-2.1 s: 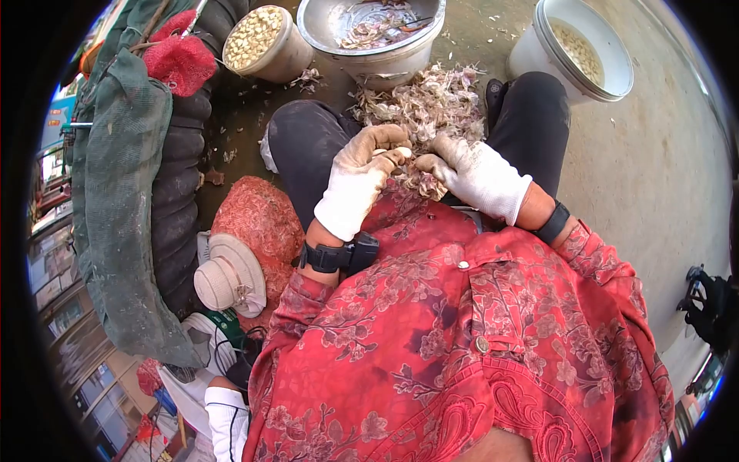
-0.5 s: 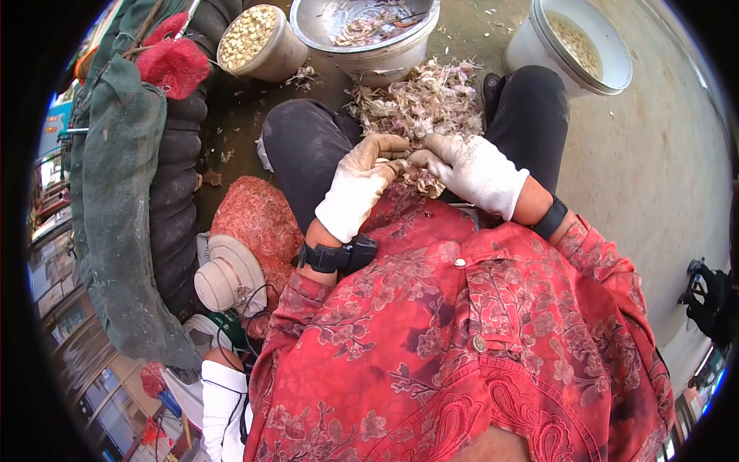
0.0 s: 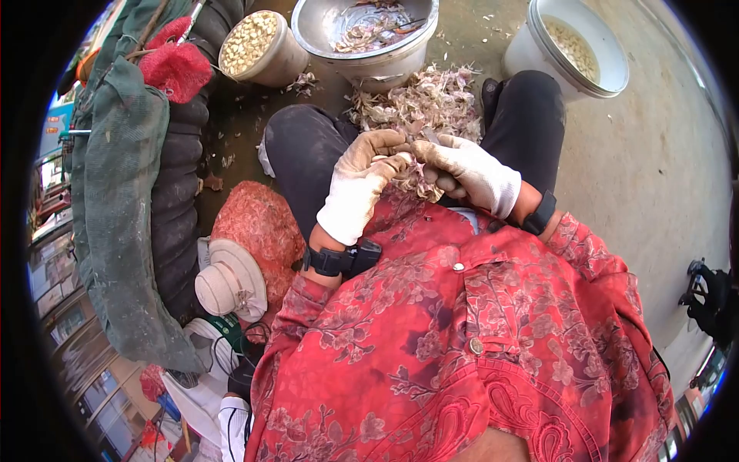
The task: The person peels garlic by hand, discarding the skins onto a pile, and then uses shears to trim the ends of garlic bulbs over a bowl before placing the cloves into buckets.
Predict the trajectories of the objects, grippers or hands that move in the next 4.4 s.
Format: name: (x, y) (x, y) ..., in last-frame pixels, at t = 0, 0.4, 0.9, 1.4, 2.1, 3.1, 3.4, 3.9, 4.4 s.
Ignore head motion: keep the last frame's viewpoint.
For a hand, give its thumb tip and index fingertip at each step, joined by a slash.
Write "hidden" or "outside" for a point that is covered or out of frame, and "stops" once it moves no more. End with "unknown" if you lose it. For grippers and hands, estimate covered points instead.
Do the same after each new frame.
peeled garlic clove: (404, 156) (409, 150) hidden hidden hidden hidden hidden (583, 4) hidden
small paring knife: (431, 137) (433, 139) (436, 142) hidden hidden (442, 109) (443, 108) (598, 30) (498, 55)
left hand: (397, 162)/(399, 139) (393, 150)/(400, 134) (409, 161)/(416, 152) (400, 171)/(409, 150) (405, 159)/(411, 145) (398, 124)/(409, 123) (396, 119)/(412, 117) (386, 108)/(408, 101) (385, 112)/(407, 108)
right hand: (417, 148)/(421, 158) (426, 143)/(416, 162) (415, 155)/(420, 166) (427, 141)/(433, 172) (419, 143)/(421, 175) (420, 120)/(406, 140) (423, 123)/(412, 137) (601, 19)/(574, 18) (489, 53)/(469, 69)

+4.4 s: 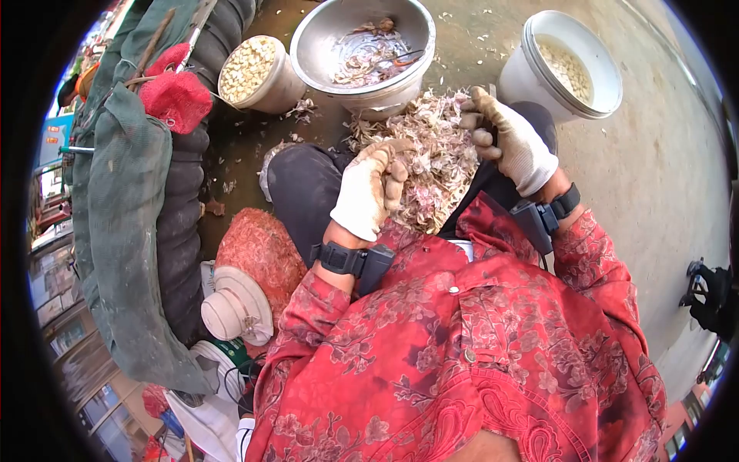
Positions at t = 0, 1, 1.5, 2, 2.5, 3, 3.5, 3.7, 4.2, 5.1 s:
small paring knife: (492, 92) hidden hidden hidden hidden (381, 27) hidden hidden hidden hidden
brownish garlic bulb: (386, 24) (386, 24) (386, 24) (387, 22) (349, 16) (353, 20) (358, 23) (365, 22) (373, 20) (358, 25)
left hand: (385, 153)/(406, 147) (240, 79)/(255, 68) (312, 31)/(323, 33) (387, 23)/(381, 14) (346, 11)/(351, 6) (355, 23)/(347, 7) (362, 26)/(357, 6) (365, 22)/(361, 7) (360, 11)/(366, 11) (337, 15)/(346, 13)
right hand: (484, 92)/(464, 107) (427, 133)/(429, 149) (391, 82)/(396, 98) (381, 93)/(385, 100) (369, 75)/(370, 83) (377, 28)/(387, 33) outside/(357, 12) (364, 0)/(363, 16) outside/(370, 14) (359, 3)/(350, 14)

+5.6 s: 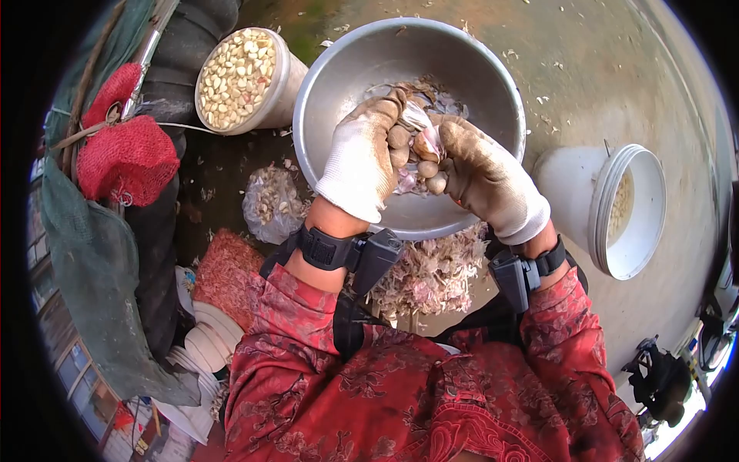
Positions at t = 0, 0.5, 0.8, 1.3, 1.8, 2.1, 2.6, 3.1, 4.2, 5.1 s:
brownish garlic bulb: (426, 141) (453, 124) (458, 115) (448, 125) (439, 129) (445, 126) (449, 122) (453, 124) (395, 120) (374, 134)
orange-handled shears: (457, 194) (457, 194) (457, 194) (457, 194) (457, 194) (457, 194) (457, 194) (457, 194) (446, 165) (459, 171)
left hand: (389, 102)/(407, 103) (384, 97)/(398, 93) (436, 128)/(432, 119) (435, 137)/(436, 125) (414, 135)/(421, 126) (417, 126)/(426, 127) (430, 129)/(433, 128) (413, 122)/(425, 125) (386, 98)/(405, 88) (348, 91)/(375, 106)
right hand: (458, 134)/(425, 124) (486, 122)/(452, 114) (488, 124)/(458, 106) (457, 137)/(448, 120) (440, 143)/(447, 123) (458, 134)/(448, 117) (467, 127)/(452, 117) (489, 123)/(454, 118) (436, 152)/(450, 147) (462, 123)/(447, 134)

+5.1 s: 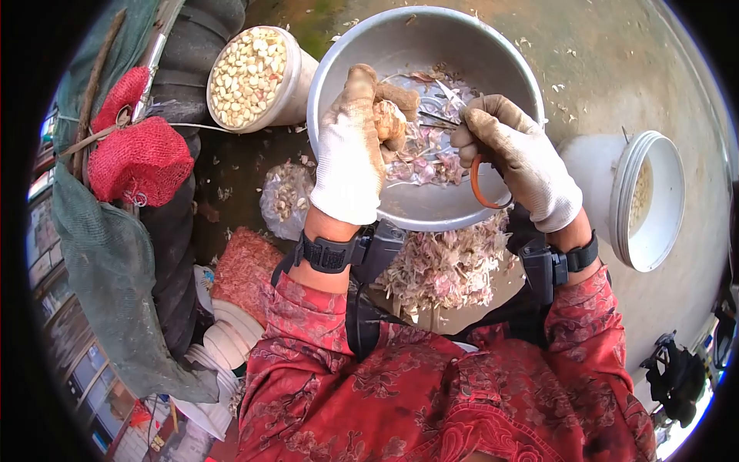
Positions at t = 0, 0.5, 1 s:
brownish garlic bulb: (389, 121) (408, 136) (421, 144)
orange-handled shears: (478, 158) (476, 194) (483, 209)
left hand: (360, 79)/(389, 93) (388, 89)/(408, 90) (419, 99)/(431, 102)
right hand: (479, 107)/(464, 119) (446, 145)/(438, 160) (450, 148)/(445, 169)

